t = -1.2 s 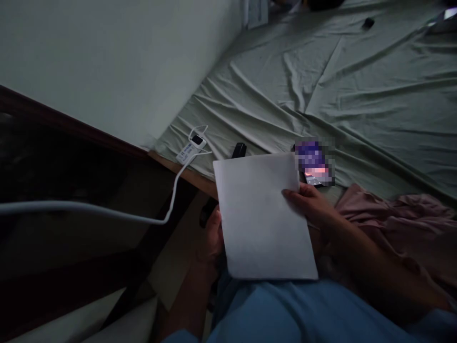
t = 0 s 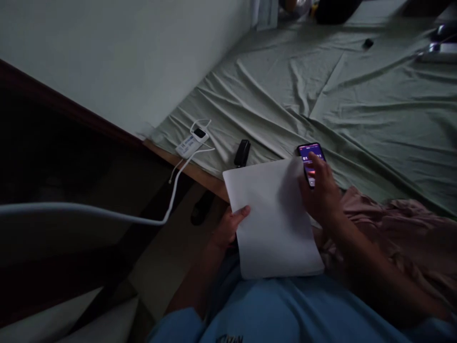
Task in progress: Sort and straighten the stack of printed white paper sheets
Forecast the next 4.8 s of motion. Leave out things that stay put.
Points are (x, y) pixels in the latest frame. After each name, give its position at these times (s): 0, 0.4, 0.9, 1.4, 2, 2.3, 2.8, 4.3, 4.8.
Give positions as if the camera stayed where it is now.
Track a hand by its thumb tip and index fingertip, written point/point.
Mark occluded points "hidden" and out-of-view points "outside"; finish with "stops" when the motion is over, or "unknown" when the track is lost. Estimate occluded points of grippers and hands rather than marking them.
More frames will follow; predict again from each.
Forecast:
stack of white paper sheets: (273, 219) (269, 226) (270, 233) (269, 233) (271, 230) (271, 231) (262, 224) (261, 215) (246, 212)
left hand: (250, 207)/(252, 204) (249, 211)/(253, 205) (246, 213)/(251, 213) (243, 211)/(247, 214) (243, 204)/(248, 214) (240, 203)/(247, 208) (238, 195)/(240, 198) (239, 187)/(236, 192) (214, 205)/(216, 199)
right hand: (300, 178)/(301, 156) (283, 170)/(273, 156) (251, 175)/(245, 176) (243, 181)/(235, 176) (243, 173)/(246, 177) (242, 173)/(248, 181) (249, 169)/(250, 173) (249, 166)/(237, 160) (278, 198)/(280, 181)

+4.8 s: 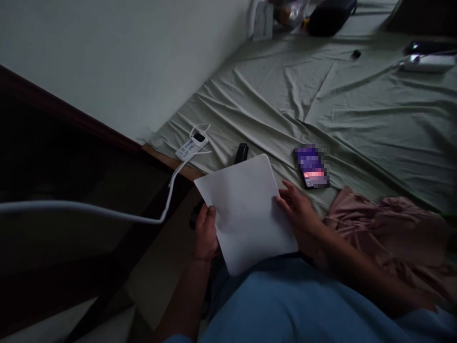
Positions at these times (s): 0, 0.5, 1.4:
stack of white paper sheets: (246, 212) (264, 209) (265, 191)
left hand: (215, 207)/(216, 201) (231, 197)/(230, 196) (232, 181)/(236, 187)
right hand: (277, 198)/(279, 182) (284, 191)/(282, 198) (294, 192)/(292, 191)

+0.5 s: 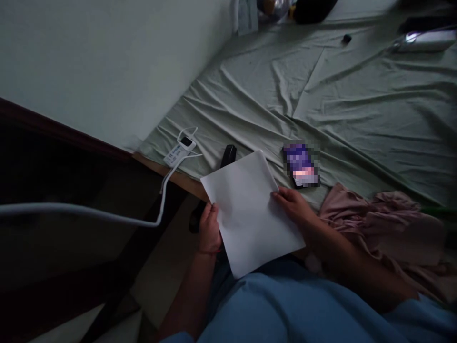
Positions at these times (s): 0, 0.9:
stack of white paper sheets: (251, 212) (254, 194)
left hand: (217, 202)/(219, 200) (219, 185)/(225, 190)
right hand: (270, 194)/(270, 200) (283, 193)/(281, 192)

